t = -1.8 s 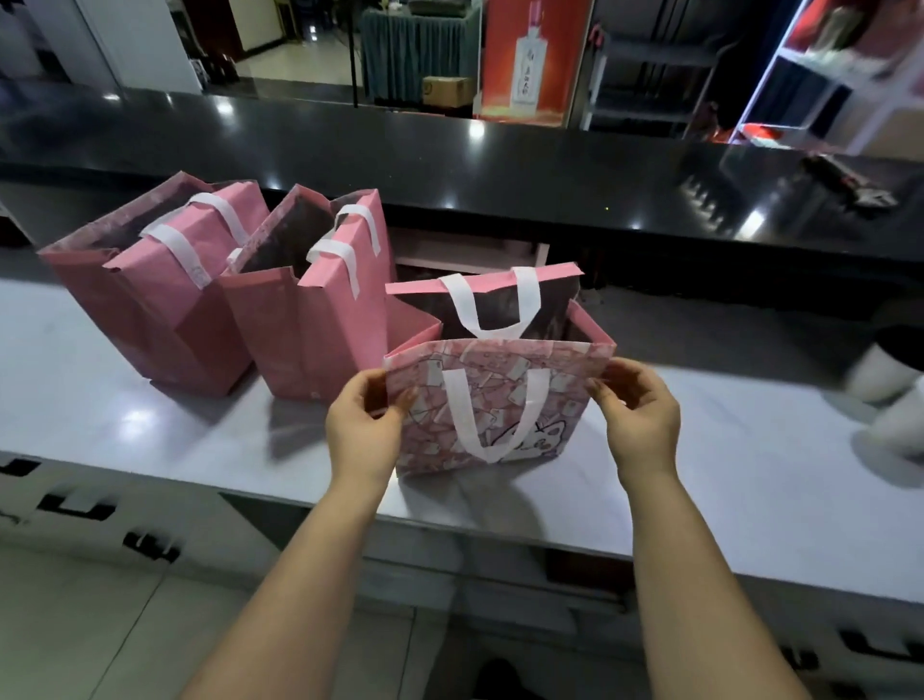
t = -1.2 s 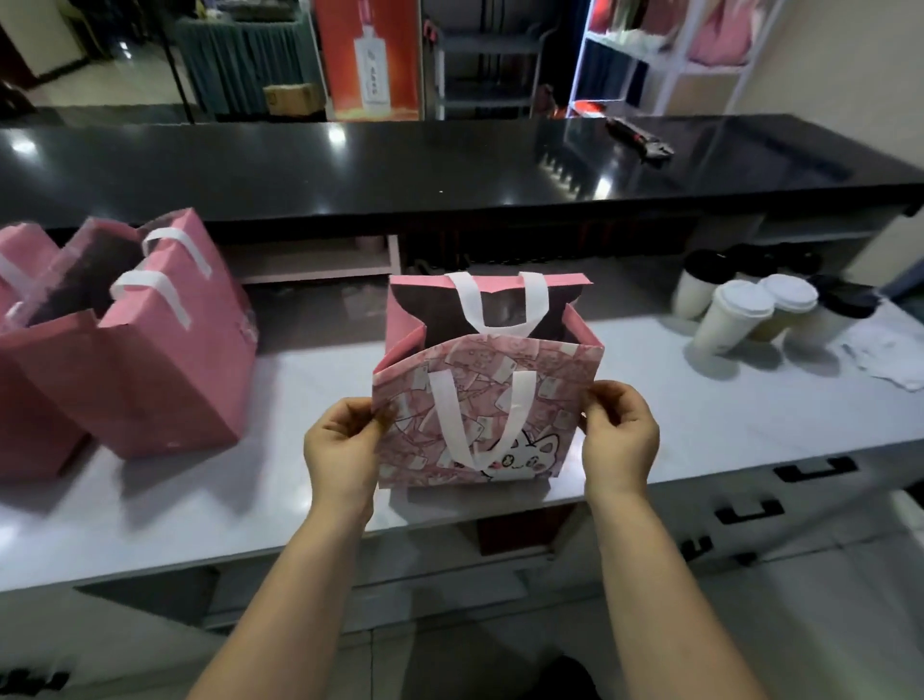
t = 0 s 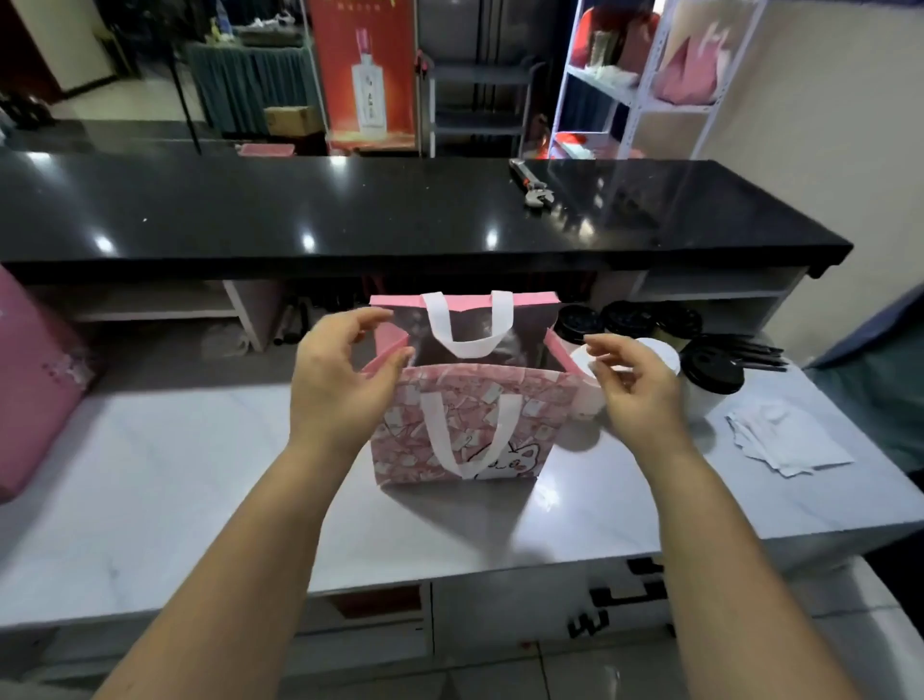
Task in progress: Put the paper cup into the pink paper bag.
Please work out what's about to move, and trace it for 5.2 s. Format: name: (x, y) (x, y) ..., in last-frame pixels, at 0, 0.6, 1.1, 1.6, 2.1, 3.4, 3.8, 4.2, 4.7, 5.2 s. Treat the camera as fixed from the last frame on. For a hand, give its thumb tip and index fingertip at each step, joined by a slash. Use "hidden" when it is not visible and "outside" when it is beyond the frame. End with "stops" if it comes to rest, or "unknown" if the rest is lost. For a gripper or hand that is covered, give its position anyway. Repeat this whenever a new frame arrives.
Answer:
pink cat-print bag with white handles: (468, 401) (468, 401) (468, 401) (468, 401) (468, 401) (443, 400) (439, 402) (440, 406) (442, 406) (437, 380)
white paper cup with white lid: (588, 380) (584, 378) (581, 376) (589, 371) (593, 265) (467, 389) (422, 386) stops
left hand: (407, 352)/(390, 317) (649, 366)/(644, 352) (603, 397)/(600, 370) (604, 370)/(606, 332) (512, 298)/(506, 245) (405, 436)/(407, 291) (402, 431)/(399, 289) (400, 435)/(398, 297) (401, 320)/(399, 286) (588, 328)/(588, 313)
right hand: (593, 364)/(584, 340) (684, 365)/(679, 337) (606, 394)/(592, 355) (603, 398)/(589, 351) (600, 283)/(598, 226) (458, 403)/(454, 350) (403, 404)/(423, 346) (398, 408)/(395, 361) (438, 375)/(425, 337) (634, 346)/(627, 326)

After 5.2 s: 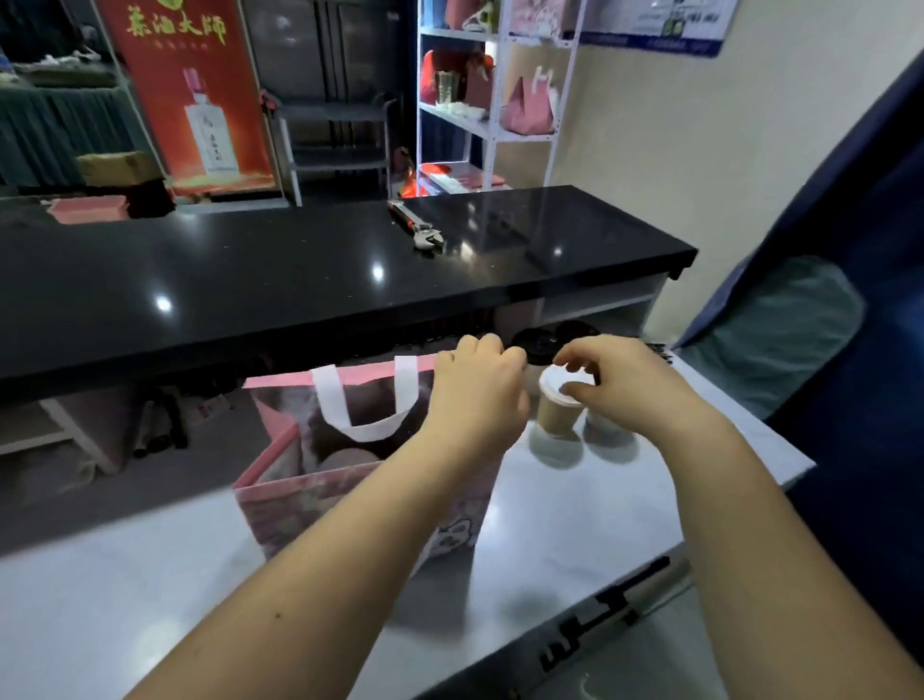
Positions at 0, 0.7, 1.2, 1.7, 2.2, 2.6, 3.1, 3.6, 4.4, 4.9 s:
pink cat-print bag with white handles: (354, 465) (354, 465) (354, 465) (354, 465) (384, 467) (373, 470) (375, 471) (383, 471) (376, 473) (376, 473)
white paper cup with black lid: (499, 368) (499, 368) (482, 376) (511, 275) (405, 324) (427, 411) (395, 439) hidden hidden hidden
left hand: (520, 379)/(514, 361) (533, 398)/(517, 370) (488, 378)/(479, 347) (454, 331)/(448, 301) (390, 430)/(381, 372) (389, 483)/(352, 348) (392, 515)/(353, 361) (377, 505)/(339, 362) (450, 380)/(442, 351) (763, 494)/(746, 452)
right hand: (566, 387)/(554, 367) (544, 395)/(527, 366) (494, 386)/(464, 349) (520, 293)/(492, 227) (413, 338)/(367, 255) (431, 429)/(389, 375) (403, 441)/(355, 386) (384, 480)/(369, 425) (501, 393)/(481, 379) (816, 508)/(792, 480)

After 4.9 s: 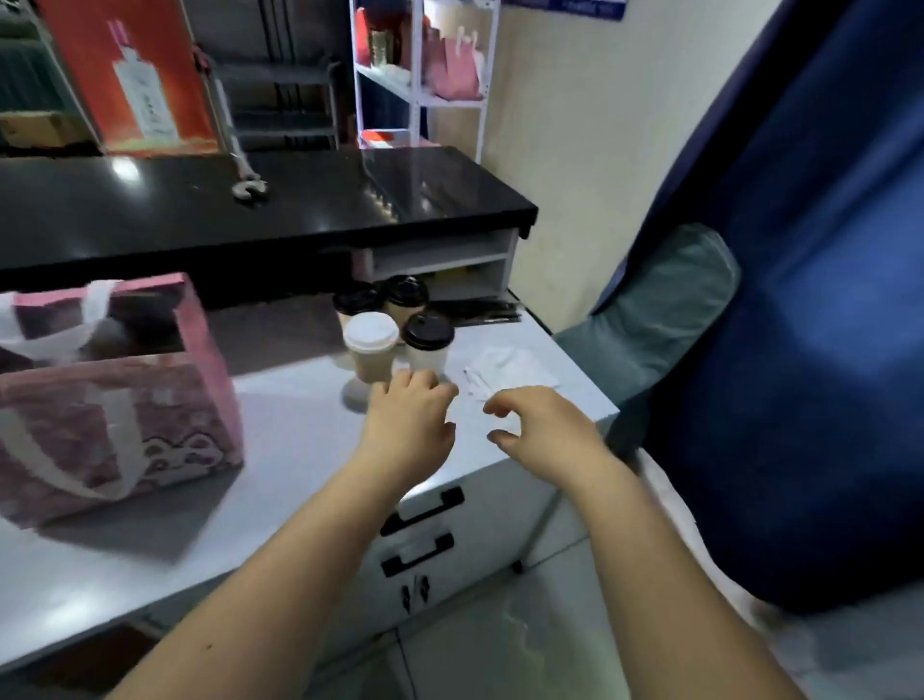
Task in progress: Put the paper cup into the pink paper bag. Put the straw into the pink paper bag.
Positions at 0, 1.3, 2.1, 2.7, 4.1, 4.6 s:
pink cat-print bag with white handles: (108, 404) (108, 404) (108, 404) (108, 404) (108, 404) (136, 423)
black wrapped straws: hidden hidden (467, 311) (471, 282) (73, 311) outside
left hand: (463, 420)/(463, 384) (500, 335)/(495, 326) (472, 322)/(461, 315) (479, 300)/(466, 287) outside outside
right hand: (500, 431)/(493, 408) (542, 326)/(535, 318) (479, 307)/(477, 308) (490, 290)/(489, 287) (124, 288)/(115, 292) (4, 276)/outside

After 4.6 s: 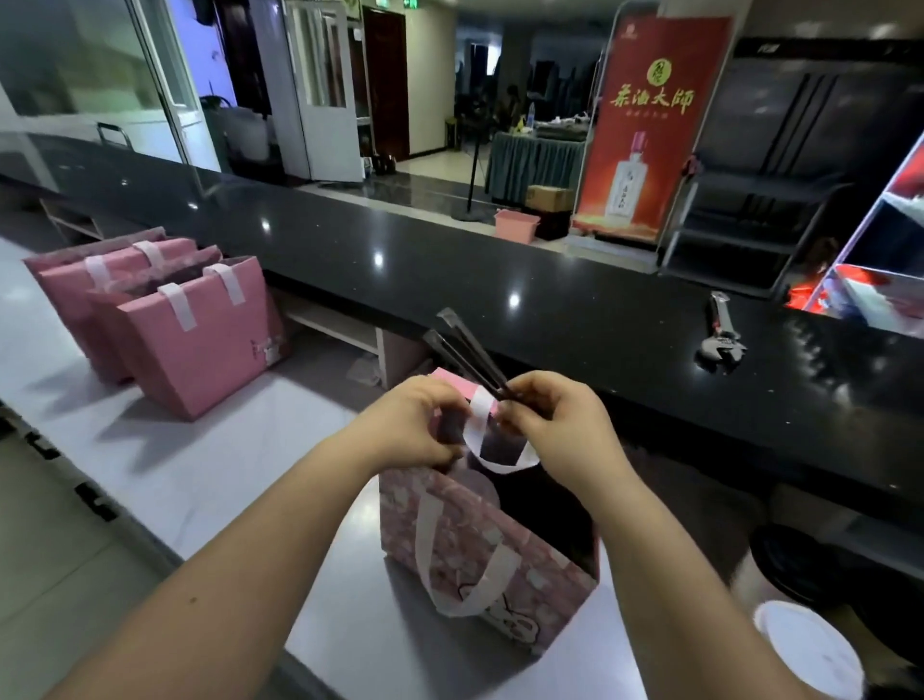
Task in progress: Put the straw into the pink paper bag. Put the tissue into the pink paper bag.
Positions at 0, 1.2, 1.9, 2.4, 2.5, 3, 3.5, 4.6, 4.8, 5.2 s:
pink cat-print bag with white handles: (488, 527) (503, 523) (503, 523) (503, 523) (503, 523) (503, 523) (503, 523) (499, 532) (508, 525) (505, 534)
white tissue: hidden hidden hidden outside outside outside outside (489, 430) (491, 425) hidden
left hand: (460, 450)/(477, 411) (445, 395)/(450, 376) (692, 564)/(709, 530) outside outside outside outside (454, 424)/(480, 400) (465, 440)/(500, 383) (458, 425)/(478, 371)
right hand: (503, 409)/(498, 402) (581, 496)/(582, 471) (761, 627)/(759, 591) outside outside outside outside (515, 442)/(506, 429) (524, 453)/(514, 436) (557, 470)/(561, 448)

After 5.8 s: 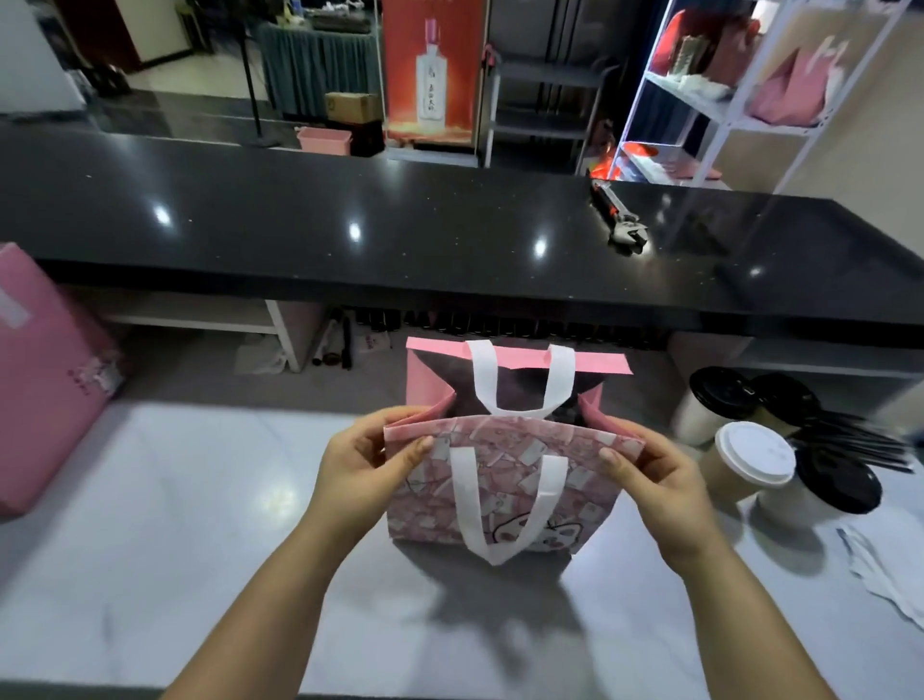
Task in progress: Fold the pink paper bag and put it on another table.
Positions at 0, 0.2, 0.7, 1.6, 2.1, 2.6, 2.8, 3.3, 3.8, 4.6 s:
pink cat-print bag with white handles: (505, 465) (499, 472) (489, 455) (489, 460) (491, 460) (493, 459) (493, 462) (494, 465) (492, 461) (482, 454)
left hand: (436, 440)/(435, 415) (438, 433)/(448, 418) (426, 395)/(426, 393) (446, 392)/(437, 369) (451, 392)/(442, 369) (449, 395)/(443, 368) (450, 397)/(444, 369) (452, 401)/(445, 372) (443, 399)/(442, 378) (426, 404)/(430, 390)
right hand: (599, 452)/(596, 424) (599, 441)/(592, 433) (587, 411)/(598, 407) (582, 390)/(578, 351) (557, 367)/(551, 370) (576, 309)/(550, 312) (578, 347)/(537, 337) (560, 286)/(552, 299) (611, 482)/(596, 435) (587, 394)/(611, 377)

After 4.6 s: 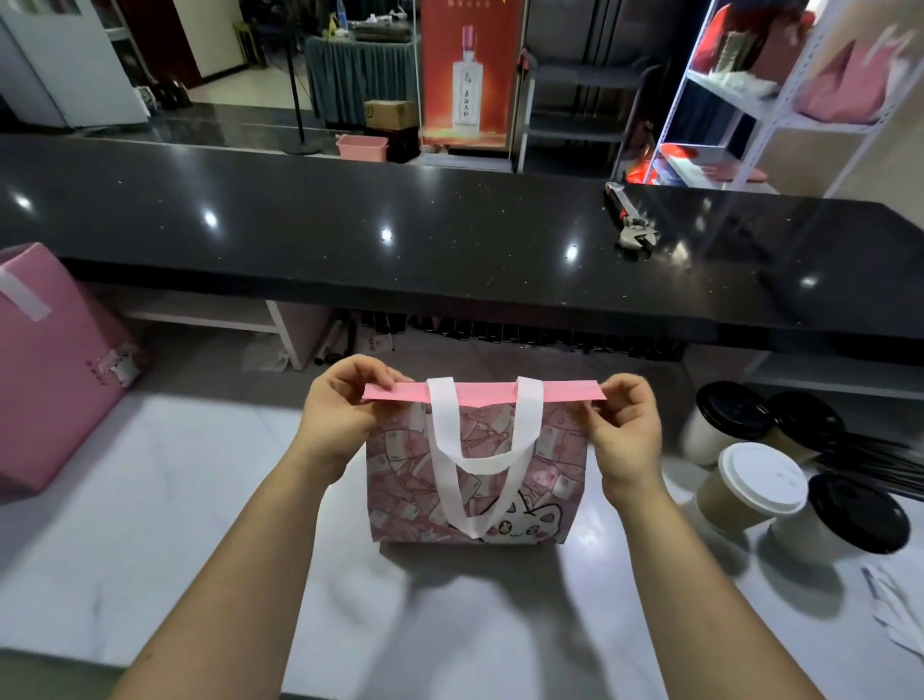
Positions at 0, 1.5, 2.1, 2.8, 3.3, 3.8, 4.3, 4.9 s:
pink cat-print bag with white handles: (479, 462) (482, 488) (480, 474) (466, 447) (468, 439) (460, 447) (345, 416) outside
left hand: (398, 408)/(396, 395) (457, 410)/(454, 410) (401, 417)/(393, 393) (357, 390)/(367, 374) (378, 471)/(379, 453) (371, 497)/(372, 487) (257, 524)/(251, 521) unknown
right hand: (568, 405)/(593, 388) (520, 421)/(506, 412) (579, 417)/(566, 410) (574, 385)/(565, 373) (549, 464)/(548, 446) (546, 491)/(549, 483) (456, 424)/(458, 416) outside

